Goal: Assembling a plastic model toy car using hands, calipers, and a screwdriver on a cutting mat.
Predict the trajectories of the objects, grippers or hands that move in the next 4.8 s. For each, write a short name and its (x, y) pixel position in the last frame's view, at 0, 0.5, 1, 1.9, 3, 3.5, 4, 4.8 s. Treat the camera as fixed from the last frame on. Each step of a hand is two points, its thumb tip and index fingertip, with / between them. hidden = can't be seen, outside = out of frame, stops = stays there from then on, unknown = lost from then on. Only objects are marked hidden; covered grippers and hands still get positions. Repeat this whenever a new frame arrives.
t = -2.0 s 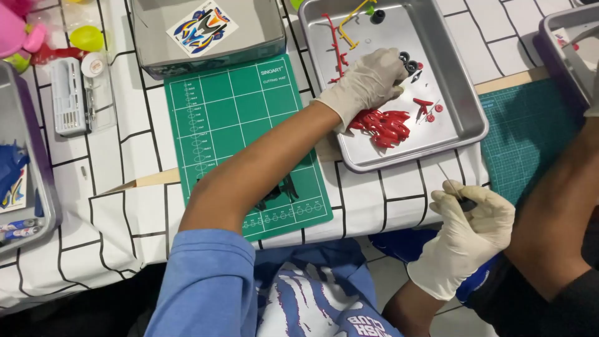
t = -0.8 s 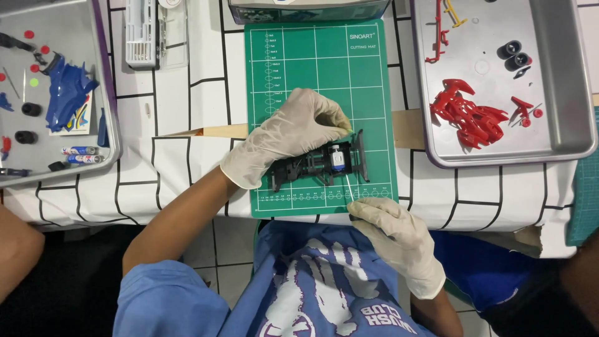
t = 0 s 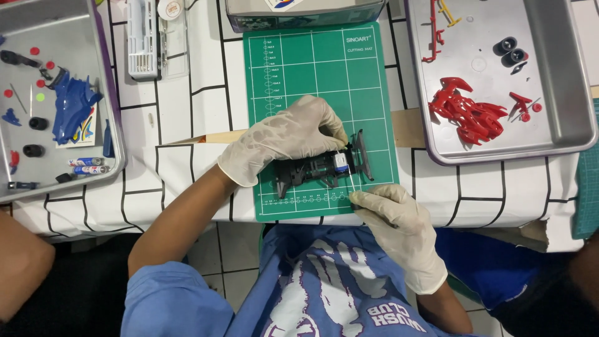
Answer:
black toy car chassis with motor: (323, 168) (324, 171) (324, 171) (321, 176) (330, 176) (336, 173) (334, 173) (339, 170)
black wheel with attached metal axle: (357, 205) (357, 195) (356, 190) (348, 198) (360, 186) (367, 179) (369, 176) (377, 167)
left hand: (339, 145)/(344, 148) (340, 145)/(340, 151) (343, 141)/(337, 149) (343, 155)/(340, 157) (337, 145)/(331, 153) (342, 144)/(333, 151) (343, 148)/(337, 149) (344, 135)/(341, 142)
right hand: (357, 207)/(354, 197) (357, 199)/(352, 185) (356, 192)/(356, 177) (348, 202)/(370, 144) (355, 190)/(362, 177) (363, 184)/(371, 173) (366, 181)/(373, 170) (376, 170)/(384, 156)

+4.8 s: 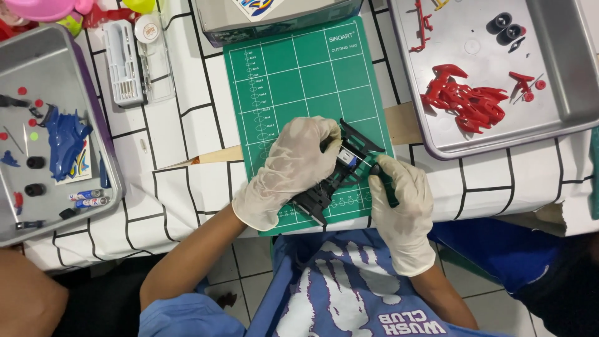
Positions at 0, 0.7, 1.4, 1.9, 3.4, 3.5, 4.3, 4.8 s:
black toy car chassis with motor: (337, 174) (342, 169) (340, 170) (338, 170) (339, 163) (338, 161) (335, 155) (334, 179)
black wheel with attached metal axle: (374, 170) (367, 175) (370, 169) (369, 168) (363, 162) (359, 164) (349, 174) (346, 196)
left hand: (336, 142)/(334, 150) (335, 143)/(330, 149) (334, 146)/(331, 148) (334, 144)/(330, 150) (333, 137)/(331, 140) (335, 137)/(334, 141) (355, 192)/(327, 130) (328, 205)/(337, 153)
right hand: (374, 173)/(380, 159) (364, 180)/(371, 165) (371, 172)/(374, 159) (370, 173)/(373, 160) (362, 169)/(371, 156) (359, 172)/(367, 159) (359, 183)/(352, 115) (347, 199)/(343, 148)

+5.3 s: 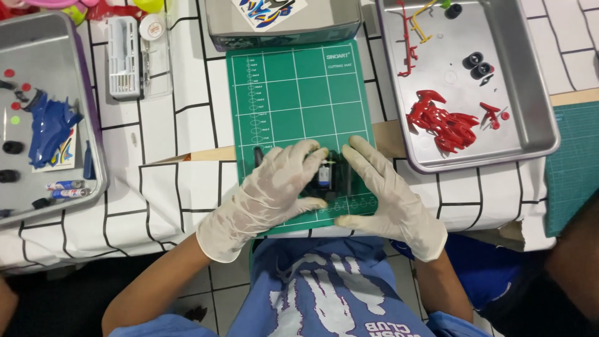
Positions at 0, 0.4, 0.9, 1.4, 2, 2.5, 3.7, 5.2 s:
black toy car chassis with motor: (320, 178) (319, 179) (319, 180) (315, 182) (314, 181) (313, 182) (312, 179) (302, 176)
black toy wheel: (480, 70) (480, 70) (495, 59) (352, 145) (343, 151) (346, 142) (333, 156) (317, 153)
left hand: (319, 211)/(325, 152) (324, 205)/(324, 157) (330, 204)/(328, 153) (333, 202)/(329, 157) (334, 201)/(329, 158) (333, 201)/(323, 159) (327, 201)/(323, 161) (295, 205)/(283, 160)
right hand: (336, 225)/(343, 148) (499, 73)/(497, 62) (492, 69)/(497, 46) (349, 151)/(352, 127) (346, 156)/(347, 133) (344, 154)/(346, 134) (336, 158)/(338, 144) (316, 210)/(312, 143)

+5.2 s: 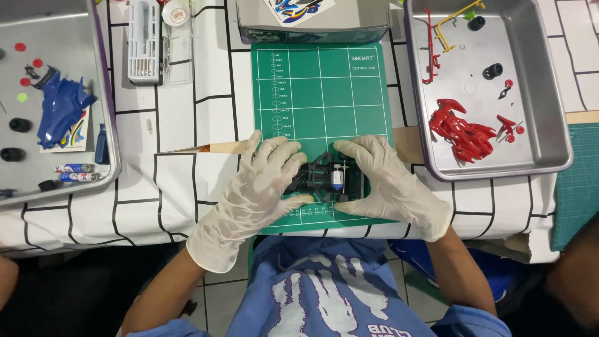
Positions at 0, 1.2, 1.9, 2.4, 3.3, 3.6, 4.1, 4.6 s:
black toy car chassis with motor: (323, 177) (324, 145) (327, 151) (334, 162) (339, 149) stops
black wheel with attached metal axle: (342, 198) (353, 162) (337, 175) (348, 188) (338, 182) (339, 181) stops
black toy wheel: (343, 154) hidden hidden hidden hidden (310, 162) stops
black toy wheel: (492, 71) (492, 71) (492, 71) (507, 70) (547, 113) (462, 175) (404, 172) (289, 145)
small red T-shaped part: (505, 125) (505, 125) (505, 125) (505, 125) (505, 125) (505, 125) (505, 125) (530, 131)
left hand: (312, 205)/(303, 160) (366, 197)/(363, 138) (351, 207)/(337, 145) (340, 209)/(342, 159) (360, 170)/(340, 124) (478, 199)/(480, 164) (419, 189)/(423, 163) (297, 157)/(299, 125)
right hand: (333, 211)/(334, 144) (468, 157)/(489, 119) (485, 142)/(482, 126) (505, 78)/(505, 60) (555, 129)/(550, 102) (466, 168)/(473, 159) (502, 151)/(500, 139) (516, 133)/(509, 127)

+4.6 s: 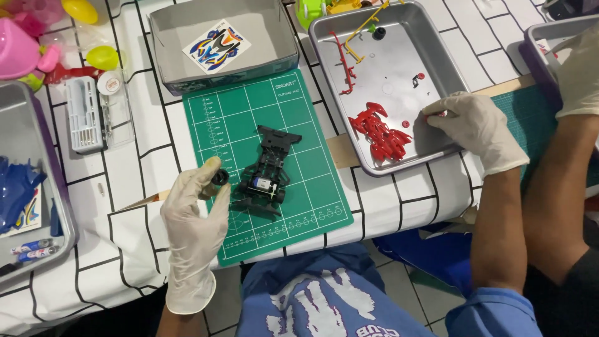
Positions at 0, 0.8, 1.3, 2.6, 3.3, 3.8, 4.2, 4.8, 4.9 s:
black toy wheel: (219, 177) (225, 196) (233, 202) (258, 221) (262, 229) (268, 230) (265, 228) (255, 215) (245, 212)
thin metal axle: hidden hidden (401, 102) (275, 215) (282, 221) (278, 219) (274, 217) (268, 214) (259, 211)
small red T-shaped part: (438, 114) (419, 111) stops
left hand: (227, 186)/(217, 158) (235, 206)/(218, 176) (245, 210)/(229, 187) (267, 222)/(261, 205) (272, 230)/(265, 210) (275, 232)/(270, 213) (273, 229)/(265, 212) (270, 223)/(262, 202) (255, 219)/(249, 199)
right hand: (431, 118)/(425, 114) (437, 97)/(429, 95) (404, 108)/(406, 88) (299, 208)/(272, 195) (304, 220)/(281, 206) (316, 220)/(291, 219) (299, 221)/(282, 219) (285, 209)/(275, 215) (269, 208)/(267, 205)

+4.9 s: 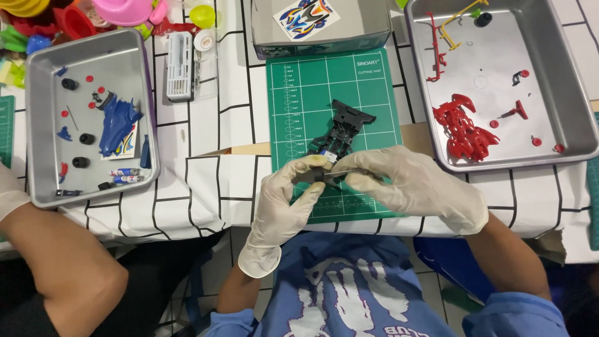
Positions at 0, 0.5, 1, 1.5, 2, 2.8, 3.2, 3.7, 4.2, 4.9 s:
black toy car chassis with motor: (339, 139) (339, 139) (339, 139) (339, 139) (339, 139) (339, 139) (347, 138) (345, 146) (342, 149) (372, 165)
black toy wheel: (317, 174) (340, 199) (334, 226) hidden hidden (340, 216) (412, 169) (407, 166) (403, 168) (406, 177)
thin metal axle: (337, 173) (351, 168) (344, 225) hidden hidden (337, 184) (392, 151) (383, 151) (382, 153) (398, 170)
left hand: (324, 184)/(322, 164) (356, 195)/(339, 190) (335, 227)/(335, 209) (293, 276)/(325, 195) (311, 271)/(343, 203) (344, 215)/(335, 203) (381, 184)/(325, 122) (351, 182)/(330, 142) (352, 188)/(326, 142) (373, 197)/(348, 151)
right hand: (345, 174)/(338, 173) (373, 196)/(355, 148) (356, 230)/(335, 212) (342, 267)/(335, 266) (330, 275)/(328, 277) (345, 227)/(347, 201) (406, 178)/(417, 154) (402, 171)/(415, 153) (395, 170)/(410, 155) (402, 180)/(417, 168)

